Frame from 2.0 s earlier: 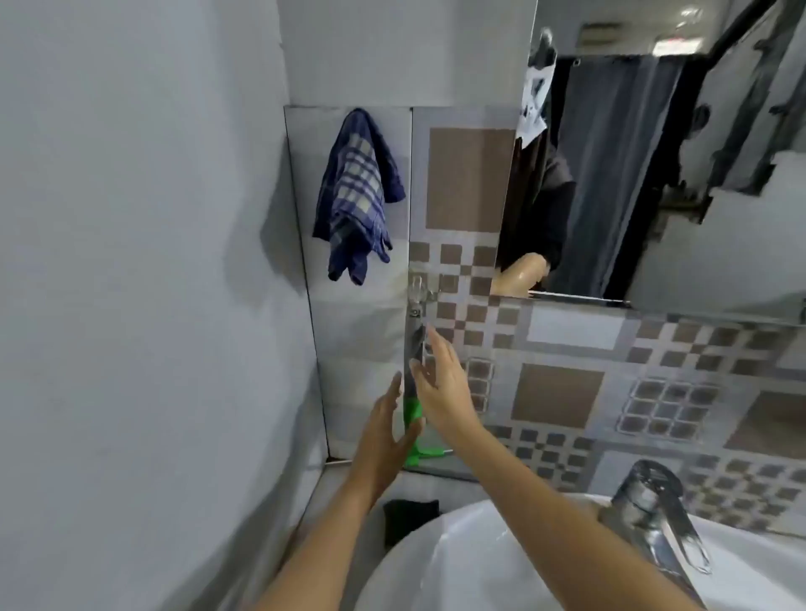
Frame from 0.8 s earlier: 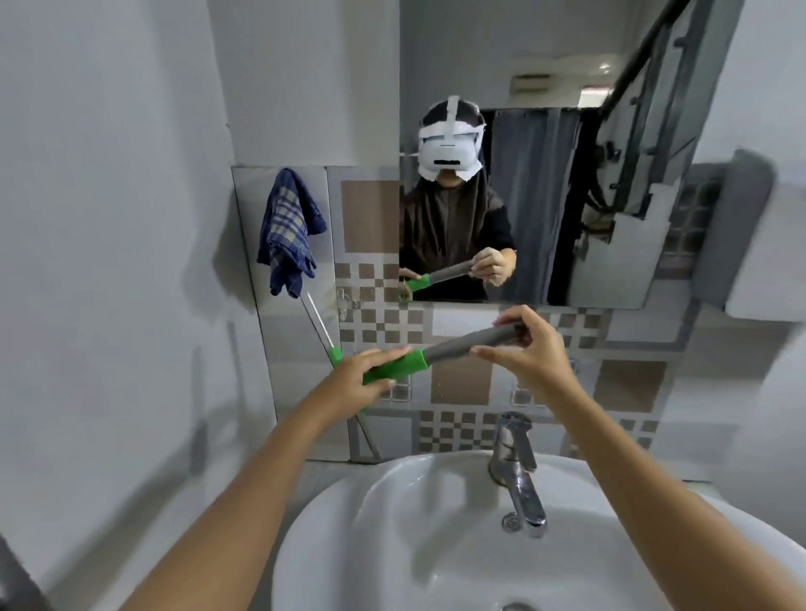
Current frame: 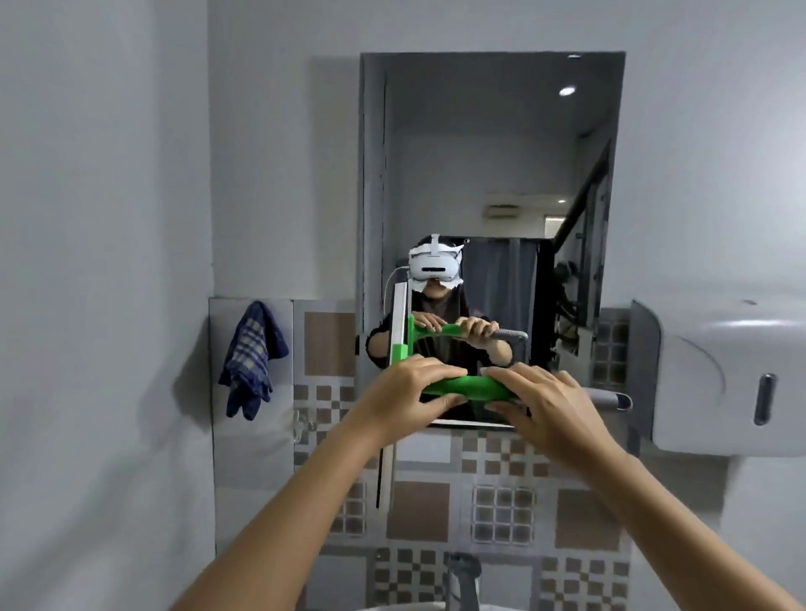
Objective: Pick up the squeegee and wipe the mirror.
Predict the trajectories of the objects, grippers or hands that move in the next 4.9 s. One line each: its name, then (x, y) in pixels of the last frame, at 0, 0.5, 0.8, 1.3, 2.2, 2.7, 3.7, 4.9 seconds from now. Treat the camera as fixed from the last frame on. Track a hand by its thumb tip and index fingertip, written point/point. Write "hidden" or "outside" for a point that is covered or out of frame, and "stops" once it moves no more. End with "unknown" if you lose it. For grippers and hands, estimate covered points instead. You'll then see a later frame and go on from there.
green and gray squeegee: (466, 388) (452, 174) (429, 140) (421, 135) (548, 162) (500, 183) (487, 229) (461, 299)
left hand: (461, 395)/(466, 363) (366, 225)/(355, 203) (407, 288)/(368, 250) (409, 293)/(368, 251) (410, 297)/(369, 257) (409, 300)/(368, 256) (419, 326)/(379, 287) (409, 359)/(382, 301)
right hand: (490, 407)/(483, 370) (479, 176)/(463, 142) (452, 139)/(433, 115) (444, 137)/(427, 111) (545, 185)/(561, 158) (485, 198)/(508, 185) (502, 247)/(499, 207) (445, 310)/(479, 294)

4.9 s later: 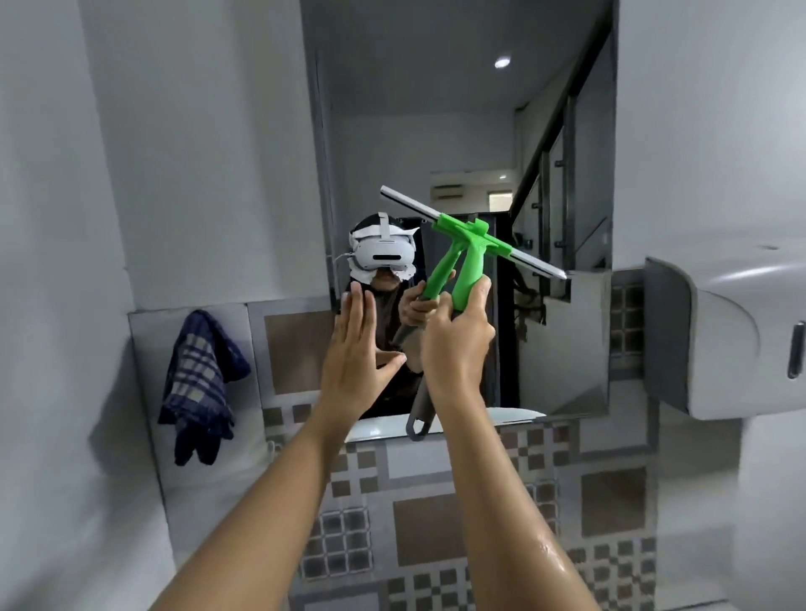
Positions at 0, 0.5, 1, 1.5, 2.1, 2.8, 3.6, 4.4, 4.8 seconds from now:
green and gray squeegee: (469, 277) (409, 307) (479, 302) (559, 321) (578, 356) (527, 426) (435, 495) (431, 469) (398, 485)
left hand: (404, 357)/(363, 292) (408, 401)/(361, 346) (404, 399)/(360, 367) (406, 398)/(359, 363) (377, 266)/(344, 240) (386, 294)/(360, 249) (383, 363)/(368, 314) (413, 432)/(418, 386) (363, 488)/(379, 438)
right hand: (451, 293)/(489, 269) (419, 341)/(435, 294) (512, 338)/(496, 297) (584, 356)/(573, 312) (591, 406)/(598, 357) (513, 441)/(540, 422) (427, 538)/(454, 489) (443, 507)/(449, 443) (421, 491)/(386, 444)

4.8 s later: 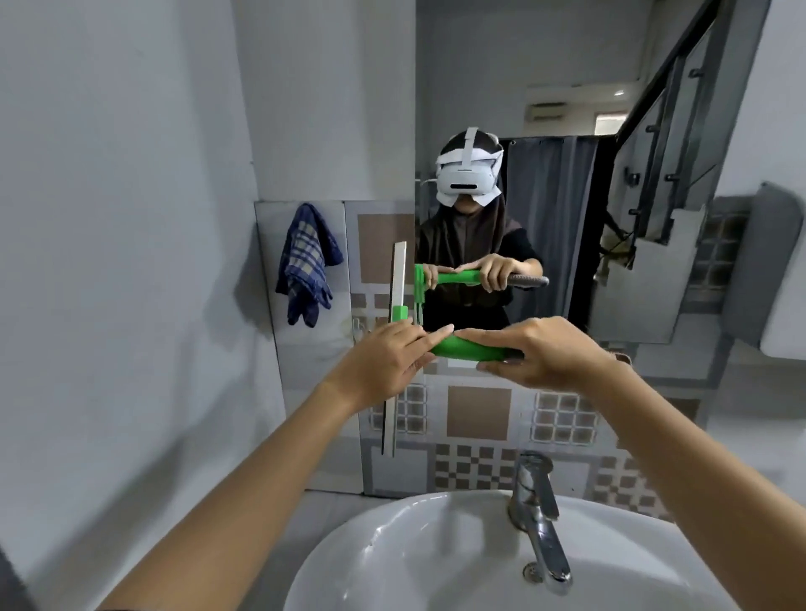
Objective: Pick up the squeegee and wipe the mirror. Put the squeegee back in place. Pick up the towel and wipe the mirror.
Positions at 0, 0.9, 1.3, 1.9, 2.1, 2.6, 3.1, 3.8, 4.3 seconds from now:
green and gray squeegee: (458, 348) (350, 381) (340, 431) (355, 440) (355, 436) (358, 425) (358, 425) (358, 425) hidden
blue plaid towel: (306, 263) (306, 263) (306, 263) (306, 263) (306, 263) (306, 263) (322, 264) (514, 249) (572, 144)
left hand: (429, 351)/(446, 318) (358, 408)/(344, 367) (353, 460)/(334, 414) (367, 464)/(347, 423) (363, 458)/(352, 421) (266, 262)/(267, 248) (309, 220)/(310, 198) (517, 182)/(518, 171) (584, 68)/(580, 59)
right hand: (476, 359)/(452, 320) (347, 367)/(363, 335) (336, 425)/(345, 398) (353, 436)/(362, 406) (355, 433)/(365, 404) (328, 281)/(337, 268) (332, 227)/(325, 226) (548, 197)/(534, 186) (569, 143)/(610, 99)

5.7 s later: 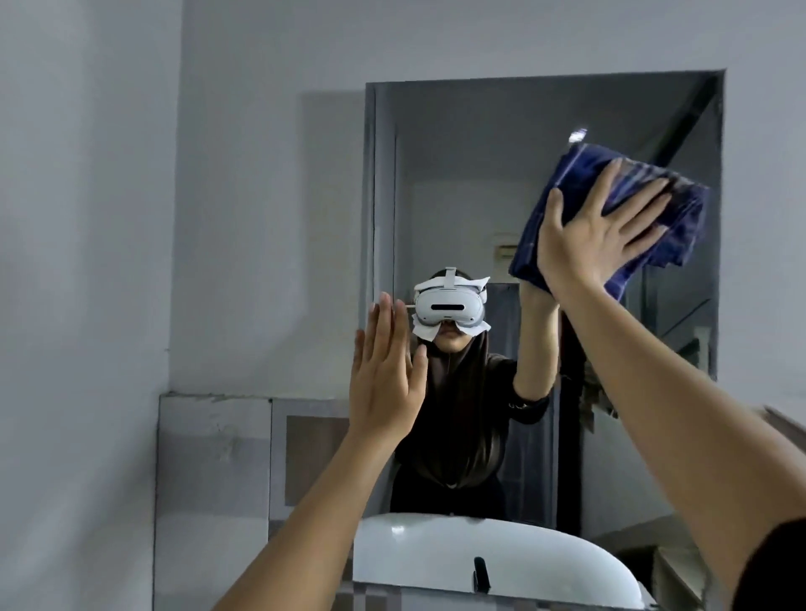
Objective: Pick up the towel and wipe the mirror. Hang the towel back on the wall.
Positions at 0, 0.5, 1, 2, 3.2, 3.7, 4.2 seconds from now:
blue plaid towel: (608, 217) (576, 267) (419, 335) (429, 456) (392, 535) outside outside
left hand: (420, 345)/(397, 301) (430, 423)/(403, 378) (429, 495)/(400, 438) (413, 318)/(407, 273) (332, 501)/(328, 492) (344, 572)/(355, 559) outside
right hand: (558, 191)/(624, 161) (526, 296)/(523, 241) (377, 350)/(392, 298) (388, 487)/(391, 436) (331, 538)/(364, 495) (367, 603)/(364, 547) outside

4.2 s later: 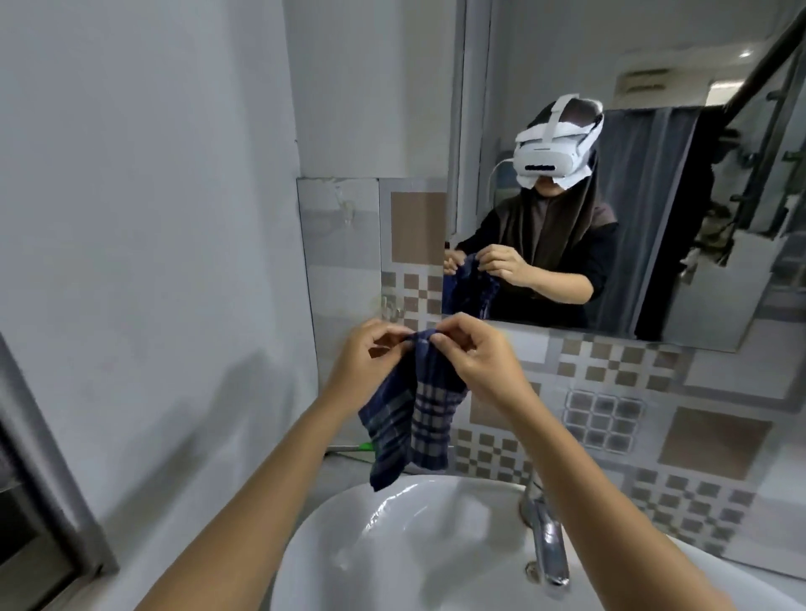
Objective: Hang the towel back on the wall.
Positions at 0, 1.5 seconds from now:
blue plaid towel: (413, 403) (337, 242)
left hand: (406, 345)/(415, 336) (324, 198)/(336, 195)
right hand: (430, 332)/(428, 339) (352, 208)/(354, 199)

